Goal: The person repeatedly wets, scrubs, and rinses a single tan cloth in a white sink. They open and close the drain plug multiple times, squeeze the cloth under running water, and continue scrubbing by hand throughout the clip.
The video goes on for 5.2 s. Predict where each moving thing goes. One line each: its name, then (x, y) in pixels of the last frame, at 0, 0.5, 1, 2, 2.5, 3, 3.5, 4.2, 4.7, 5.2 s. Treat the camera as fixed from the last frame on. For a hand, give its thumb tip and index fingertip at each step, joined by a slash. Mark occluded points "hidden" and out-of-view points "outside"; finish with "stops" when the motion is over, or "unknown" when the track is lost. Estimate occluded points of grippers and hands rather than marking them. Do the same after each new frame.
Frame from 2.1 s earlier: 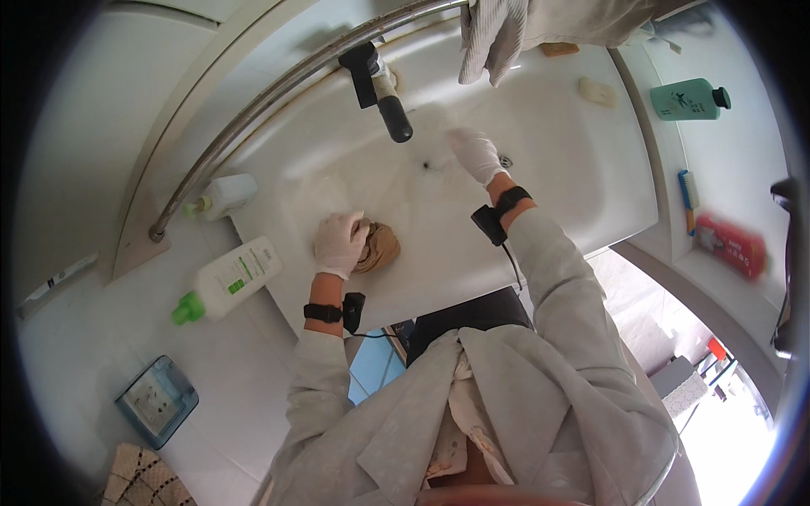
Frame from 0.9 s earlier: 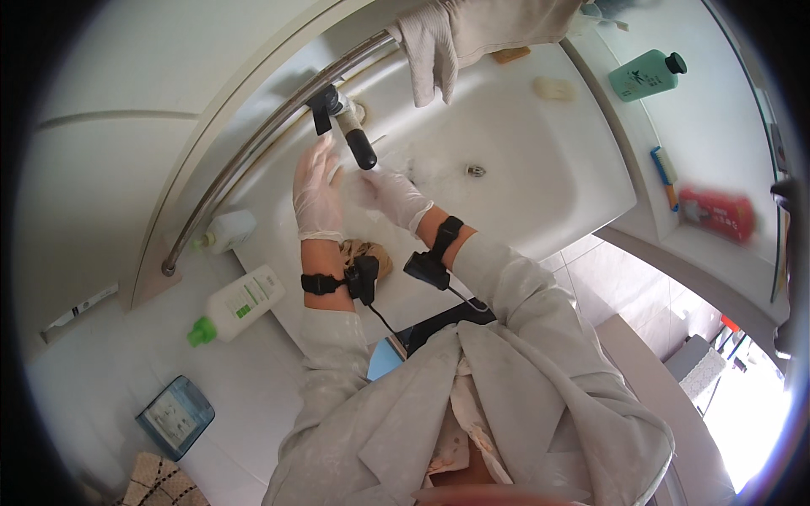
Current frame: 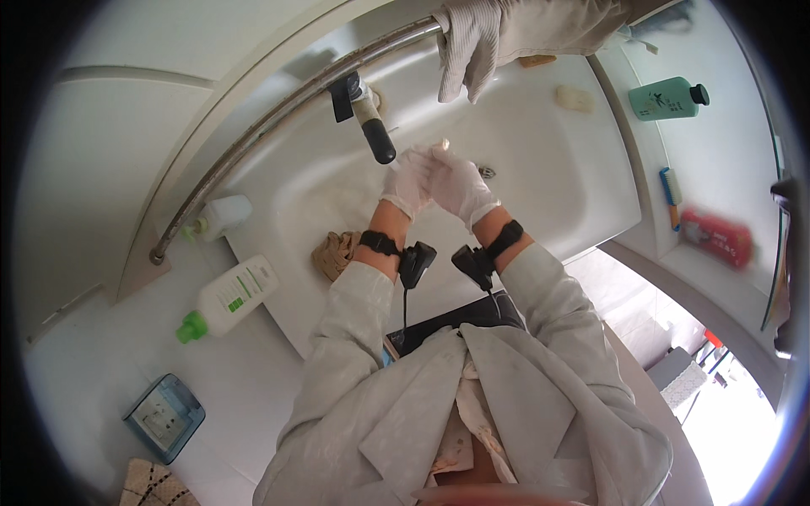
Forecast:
round metal drain plug: (486, 172) (486, 172) (486, 165) (485, 155) (485, 147) (485, 139) (445, 185) (431, 185) (418, 185) (433, 185)
left hand: (417, 151)/(433, 148) (350, 127)/(329, 95) (360, 158)/(333, 126) (371, 203)/(364, 201) (420, 222)/(415, 224) (357, 201)/(351, 199) (366, 176)/(369, 184) (332, 136)/(352, 111) (395, 151)/(410, 143) (378, 134)/(364, 95)
right hand: (431, 150)/(415, 151) (386, 151)/(370, 154) (453, 157)/(453, 145) (477, 156)/(480, 152) (473, 201)/(474, 195) (476, 143)/(479, 135) (449, 171)/(449, 163) (399, 156)/(387, 155) (426, 130)/(403, 132) (441, 171)/(438, 157)

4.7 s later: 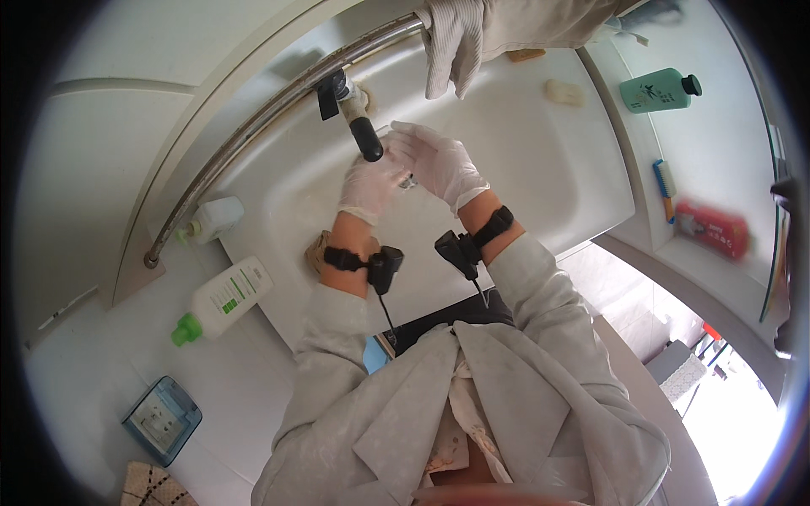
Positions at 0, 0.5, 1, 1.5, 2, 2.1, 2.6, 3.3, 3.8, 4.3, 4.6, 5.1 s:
tan cloth: (319, 254) (319, 254) (319, 254) (319, 254) (319, 254) (319, 254) (319, 254) (319, 254) (319, 254) (319, 254) (319, 254) (354, 262)
round metal drain plug: (408, 182) (424, 183) (435, 183) (423, 166) (401, 175) stops
left hand: (384, 149)/(398, 141) (365, 132)/(349, 94) (348, 223)/(336, 201) (356, 252)/(345, 235) (362, 257)/(353, 238) (363, 257)/(353, 239) (361, 245)/(352, 225) (348, 175)/(346, 161) (345, 125)/(350, 114) (332, 111)/(340, 101) (342, 171)/(345, 164) (358, 261)/(339, 238)
right hand: (414, 128)/(391, 130) (432, 168)/(428, 154) (440, 188)/(433, 180) (422, 170)/(421, 159) (405, 178)/(403, 170) (405, 178)/(403, 170) (423, 194)/(411, 178) (408, 191)/(408, 178) (488, 220)/(486, 215) (501, 232)/(494, 228) (500, 226)/(491, 221) (495, 216)/(488, 210)

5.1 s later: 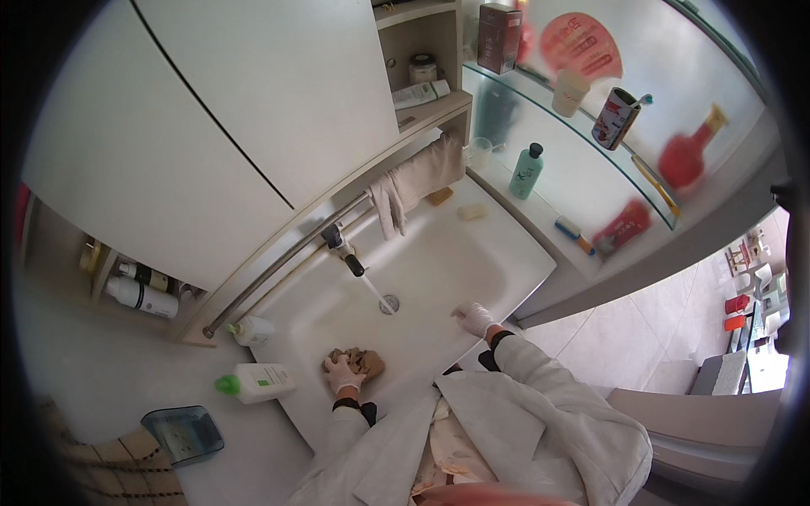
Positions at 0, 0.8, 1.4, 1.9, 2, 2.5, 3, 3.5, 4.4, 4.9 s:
tan cloth: (358, 366) (351, 357) (360, 360) (351, 365) (350, 368) (336, 382) (330, 391) (327, 376) (326, 381) (331, 375)
left hand: (363, 376)/(346, 360) (344, 365)/(326, 361) (340, 360)/(342, 357) (299, 378)/(293, 369) (298, 380)/(289, 372) (295, 388)/(276, 367) (297, 401)/(283, 374) (284, 391)/(283, 382) (274, 375)/(278, 364) (255, 391)/(258, 379)
right hand: (458, 318)/(453, 316) (394, 351)/(390, 334) (363, 374)/(353, 349) (392, 332)/(387, 327) (393, 333)/(389, 327) (376, 366)/(361, 356) (348, 370)/(345, 366) (342, 326)/(336, 327) (364, 367)/(364, 361) (363, 317)/(362, 325)

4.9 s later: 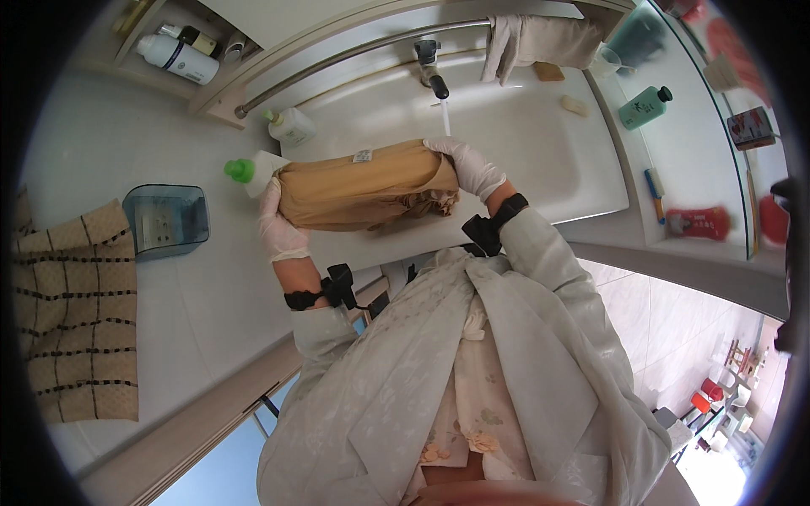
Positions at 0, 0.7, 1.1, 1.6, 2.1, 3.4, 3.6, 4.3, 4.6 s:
tan cloth: (364, 188) (375, 182) (382, 176) (364, 169) (362, 166) (327, 176) (350, 176) (369, 165) (368, 186)
left hand: (270, 183)/(277, 172) (283, 191)/(290, 177) (295, 183)/(301, 171) (269, 182)/(266, 172) (251, 175)/(256, 169) (193, 206)/(187, 184) (216, 185)/(214, 173) (204, 166)/(201, 170) (245, 163)/(245, 164)
right hand: (429, 141)/(421, 150) (437, 139)/(430, 140) (449, 120)/(438, 124) (439, 102)/(430, 100) (417, 88)/(409, 89) (420, 152)/(416, 142) (434, 137)/(426, 130) (451, 133)/(440, 140) (419, 175)/(412, 177)

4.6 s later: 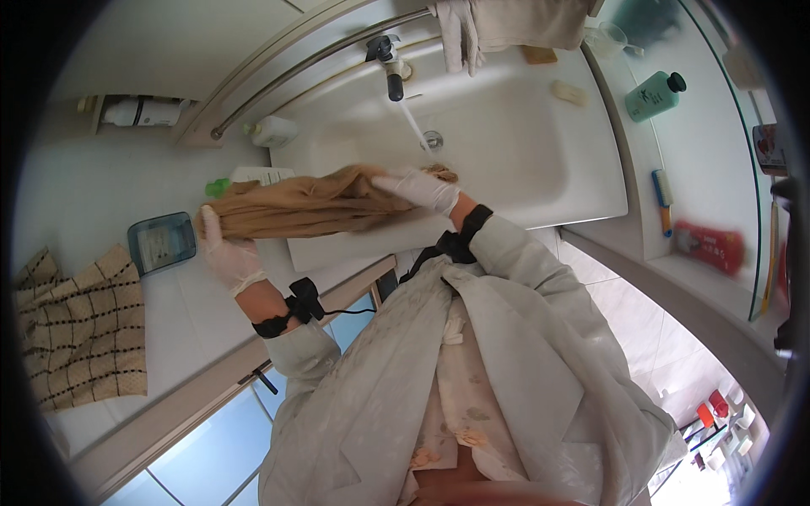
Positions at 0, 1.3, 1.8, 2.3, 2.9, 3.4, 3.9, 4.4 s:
tan cloth: (316, 204) (399, 208) (437, 184) (443, 173) (432, 172) (440, 170) (445, 157) (419, 155)
left hand: (200, 209)/(207, 201) (393, 195)/(385, 186) (406, 205)/(403, 172) (412, 176)/(410, 150) (374, 91)/(380, 62) (431, 185)/(418, 157) (431, 160)/(418, 133) (393, 134)/(413, 142)
right hand: (374, 184)/(376, 182) (411, 203)/(406, 192) (466, 202)/(470, 172) (457, 196)/(456, 168) (469, 174)/(477, 149) (446, 173)/(443, 150) (458, 149)/(454, 124) (409, 154)/(416, 149)

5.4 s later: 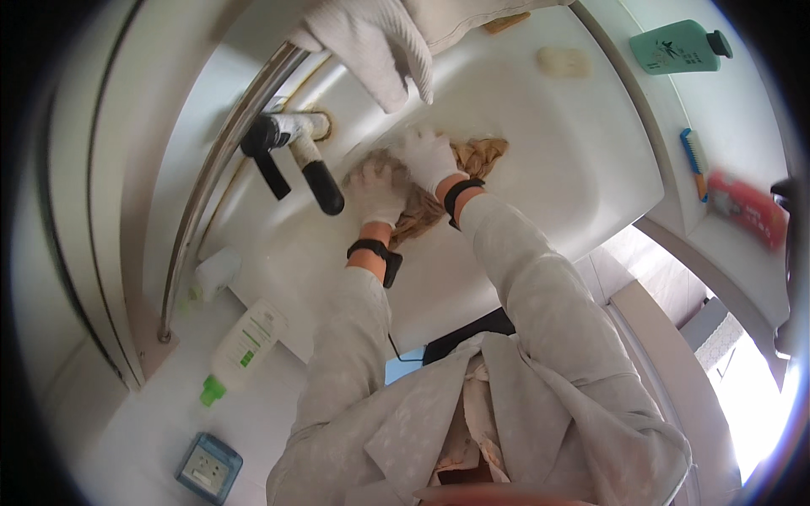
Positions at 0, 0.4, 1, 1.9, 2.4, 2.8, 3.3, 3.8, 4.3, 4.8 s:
tan cloth: (418, 196) (425, 197) (408, 198) (411, 177) (435, 174) (425, 186) (413, 179) (421, 179) (440, 173) (445, 190)
left hand: (405, 180)/(385, 162) (378, 243)/(364, 225) (367, 195)/(379, 191) (421, 209)/(391, 165) (405, 226)/(403, 214) (405, 251)/(375, 200) (425, 218)/(413, 180) (426, 203)/(401, 177) (439, 195)/(437, 178) (433, 193)/(432, 170)
right hand: (410, 164)/(401, 151) (470, 166)/(469, 143) (382, 248)/(388, 237) (412, 162)/(398, 153) (497, 151)/(480, 143) (496, 119)/(487, 110) (395, 208)/(403, 199) (429, 130)/(422, 131) (481, 175)/(467, 141) (484, 192)/(480, 167)

